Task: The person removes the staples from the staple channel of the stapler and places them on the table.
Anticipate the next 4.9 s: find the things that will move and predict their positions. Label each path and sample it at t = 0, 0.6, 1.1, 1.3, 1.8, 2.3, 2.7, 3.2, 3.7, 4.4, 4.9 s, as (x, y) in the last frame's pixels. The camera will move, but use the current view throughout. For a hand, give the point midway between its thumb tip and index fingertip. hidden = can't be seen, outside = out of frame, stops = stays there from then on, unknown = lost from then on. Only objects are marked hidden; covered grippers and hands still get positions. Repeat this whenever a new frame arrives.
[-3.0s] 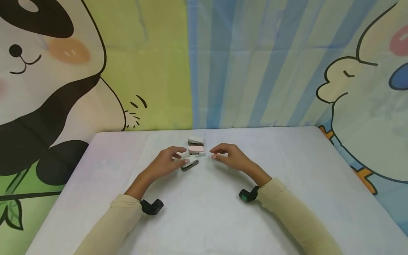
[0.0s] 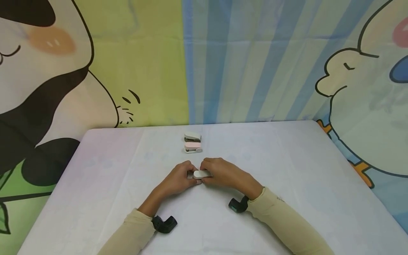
right hand: (200, 177) (201, 174) (202, 171) (203, 170) (203, 170) (210, 174) (209, 173) (197, 173) (199, 174) (200, 175) (196, 175)

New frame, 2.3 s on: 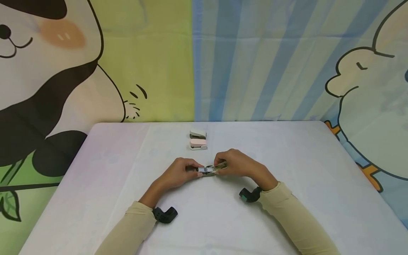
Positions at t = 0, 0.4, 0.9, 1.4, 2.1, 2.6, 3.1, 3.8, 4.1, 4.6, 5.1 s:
white and gray stapler: (210, 170) (210, 170) (202, 172) (203, 172) (203, 173) (201, 172) (202, 172) (208, 172) stops
small strip of staples: (201, 169) (201, 169) (200, 170) (202, 170) (203, 169) (200, 169) (201, 169) (206, 163) (211, 159) (216, 149) (219, 136)
right hand: (215, 172) (214, 171) (203, 170) (205, 171) (205, 173) (201, 172) (202, 172) (208, 165) (213, 162) (219, 152) (220, 137)

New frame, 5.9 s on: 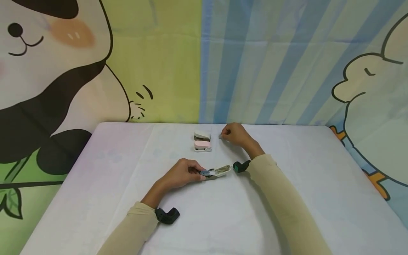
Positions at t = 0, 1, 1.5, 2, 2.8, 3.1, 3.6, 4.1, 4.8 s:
white and gray stapler: (215, 173) (217, 173) (218, 173) (218, 173) (233, 162) (240, 152) (248, 139) (252, 136) (251, 136)
left hand: (204, 177) (204, 176) (204, 176) (205, 176) (220, 167) (227, 158) (237, 143) (240, 138) (239, 139)
right hand: (220, 136) (228, 144) (225, 153) (226, 171) (239, 160) (246, 148) (254, 133) (259, 131) (259, 132)

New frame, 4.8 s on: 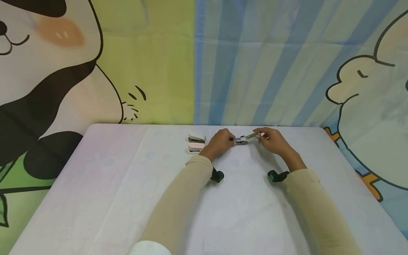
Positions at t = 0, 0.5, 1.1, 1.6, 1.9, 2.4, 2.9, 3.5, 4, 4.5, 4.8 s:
pink stapler: (196, 147) (196, 147) (196, 147) (196, 147) (196, 147) (196, 148) (196, 149) (198, 157) (203, 166) stops
left hand: (235, 140) (235, 145) (233, 135) (212, 136) (194, 141) (190, 147) (191, 152) (194, 160) (199, 168) stops
right hand: (254, 134) (255, 133) (247, 125) (220, 134) (211, 140) (200, 147) (198, 149) (200, 157) (203, 167) (202, 172) (201, 171)

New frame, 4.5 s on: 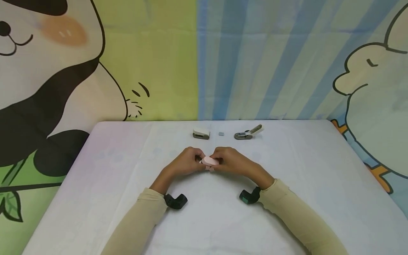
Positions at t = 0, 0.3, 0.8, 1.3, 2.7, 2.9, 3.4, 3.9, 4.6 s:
right hand: (208, 168) (207, 167) (208, 166) (209, 164) (221, 160) (223, 162) (224, 163) (212, 160) (212, 166)

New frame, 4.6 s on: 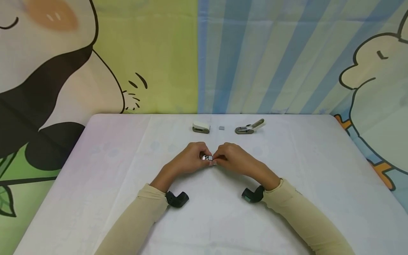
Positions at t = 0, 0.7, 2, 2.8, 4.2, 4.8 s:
pink stapler: (210, 159) (209, 159) (217, 159) (220, 159) stops
small strip of staples: (210, 158) (210, 157) (219, 145) (223, 137) (220, 135) (219, 134)
right hand: (212, 162) (211, 161) (220, 148) (224, 139) stops

